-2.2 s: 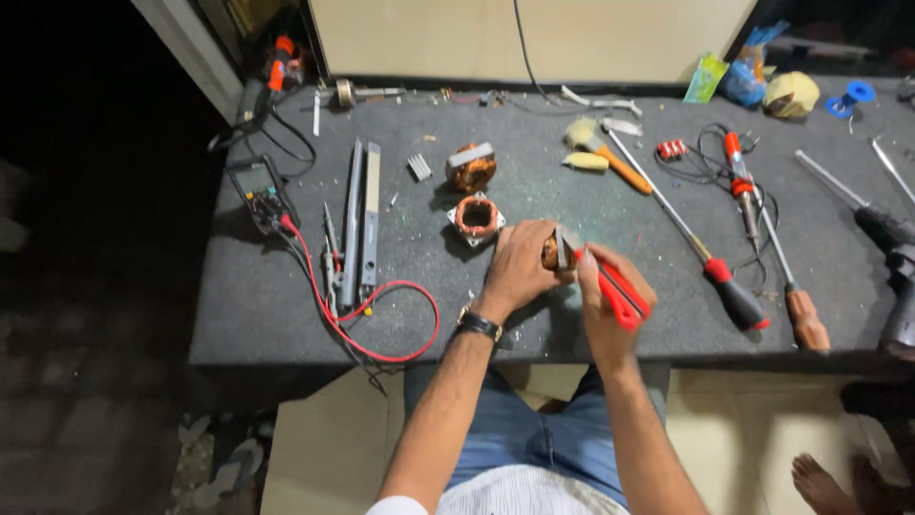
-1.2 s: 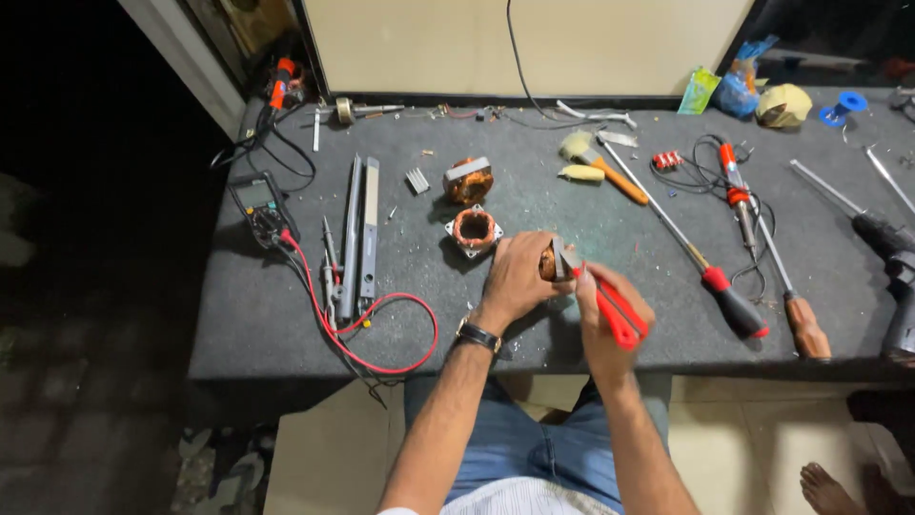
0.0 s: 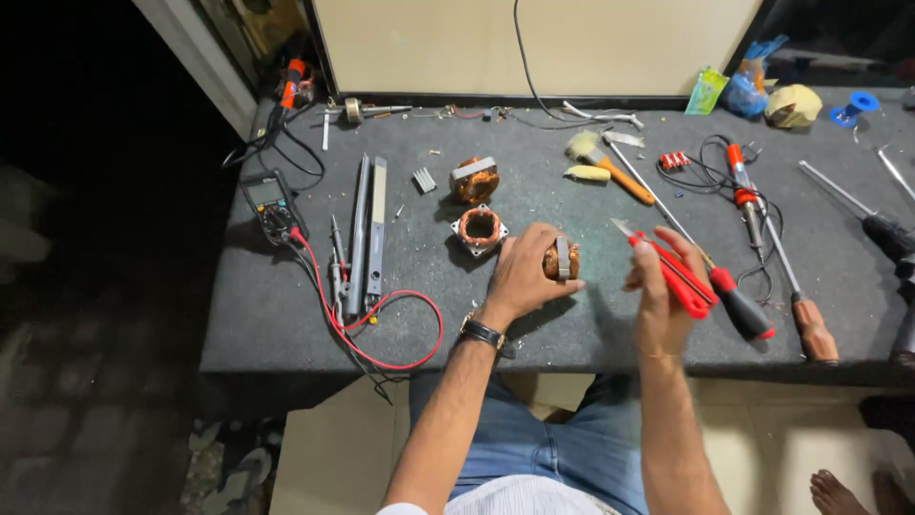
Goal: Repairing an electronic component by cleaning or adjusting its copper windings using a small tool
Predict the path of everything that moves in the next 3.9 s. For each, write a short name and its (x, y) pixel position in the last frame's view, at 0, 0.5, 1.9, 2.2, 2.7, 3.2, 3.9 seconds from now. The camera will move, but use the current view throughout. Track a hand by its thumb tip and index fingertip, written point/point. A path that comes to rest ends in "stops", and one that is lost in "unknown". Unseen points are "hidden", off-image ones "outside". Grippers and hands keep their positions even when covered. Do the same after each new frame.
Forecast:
red utility knife: (669, 273) (641, 321) (608, 247) (612, 249) (613, 255) (582, 248) hidden
right hand: (643, 245)/(658, 231) (632, 365)/(660, 268) (592, 249)/(595, 255) (591, 255)/(597, 267) (592, 261)/(597, 271) (578, 271)/(590, 288) (584, 261)/(596, 282)

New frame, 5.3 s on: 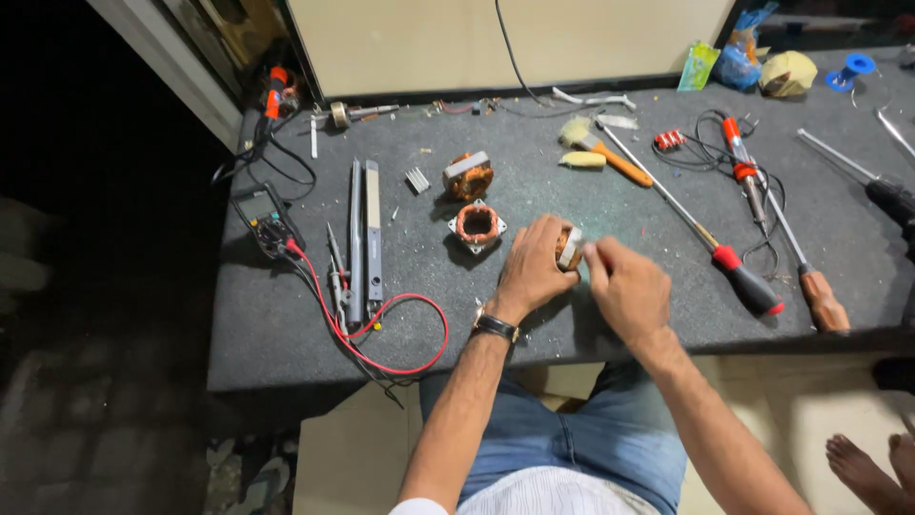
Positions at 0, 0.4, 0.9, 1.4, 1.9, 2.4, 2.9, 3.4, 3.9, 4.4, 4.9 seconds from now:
red utility knife: hidden (582, 251) (664, 261) (658, 289) (658, 289) (658, 289) (658, 289) (640, 344) (629, 414) (615, 404) (524, 413)
orange-handled paintbrush: (608, 153) (608, 153) (608, 153) (604, 152) (596, 258) (591, 268) (677, 234) (670, 262) stops
left hand: (574, 276)/(570, 233) (576, 272)/(569, 233) (577, 244)/(568, 233) (588, 274)/(567, 230) (592, 272)/(563, 231) (589, 269)/(562, 234) (584, 278)/(564, 238) (587, 274)/(560, 232) (583, 278)/(560, 234) (579, 280)/(560, 232) (575, 276)/(560, 233)
right hand: (586, 249)/(600, 267) (580, 255)/(594, 276) (631, 254)/(663, 213) (614, 171)/(621, 165) (622, 274)/(606, 269) (614, 296)/(603, 286) (699, 247)/(691, 237) (656, 317)/(656, 282) (656, 308)/(672, 302) (617, 327)/(624, 311) (568, 295)/(571, 281)

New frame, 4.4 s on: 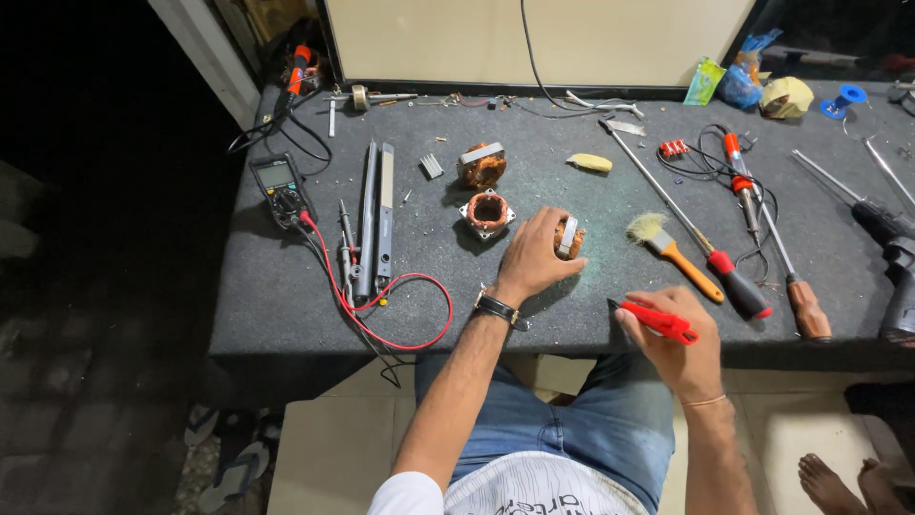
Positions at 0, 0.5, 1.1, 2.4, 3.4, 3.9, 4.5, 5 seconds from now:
red utility knife: (655, 319) (604, 277) (556, 268) (576, 264) (587, 274) (596, 270) (601, 266) (609, 272)
right hand: (620, 313)/(628, 297) (580, 274)/(583, 261) (572, 278)/(571, 264) stops

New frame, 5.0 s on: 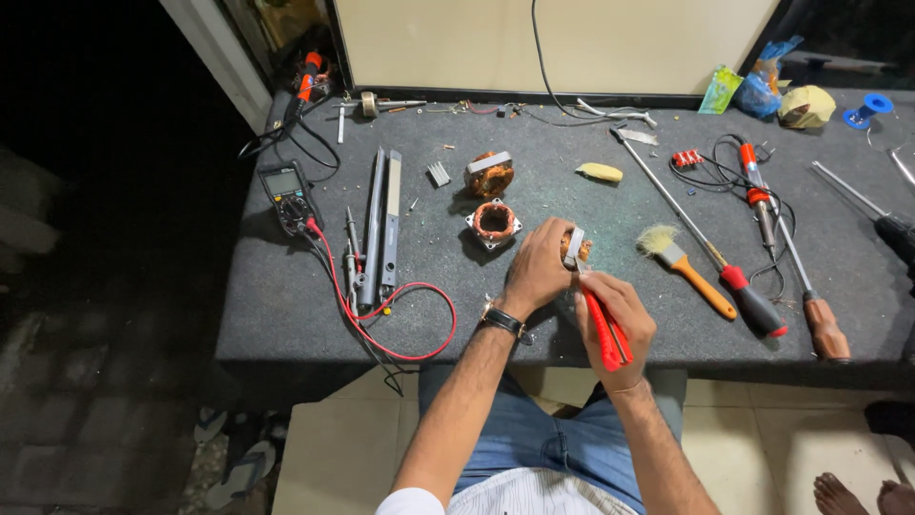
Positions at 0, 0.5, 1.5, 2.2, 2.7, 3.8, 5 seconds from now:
red utility knife: (602, 325) (599, 323) (593, 318) (590, 317) (594, 308) (602, 298) (606, 288)
right hand: (578, 293)/(580, 280) (575, 293)/(575, 277) (572, 289)/(571, 272) (569, 290)/(567, 274) (573, 284)/(570, 268) (580, 274)/(578, 259) (584, 265)/(584, 250)

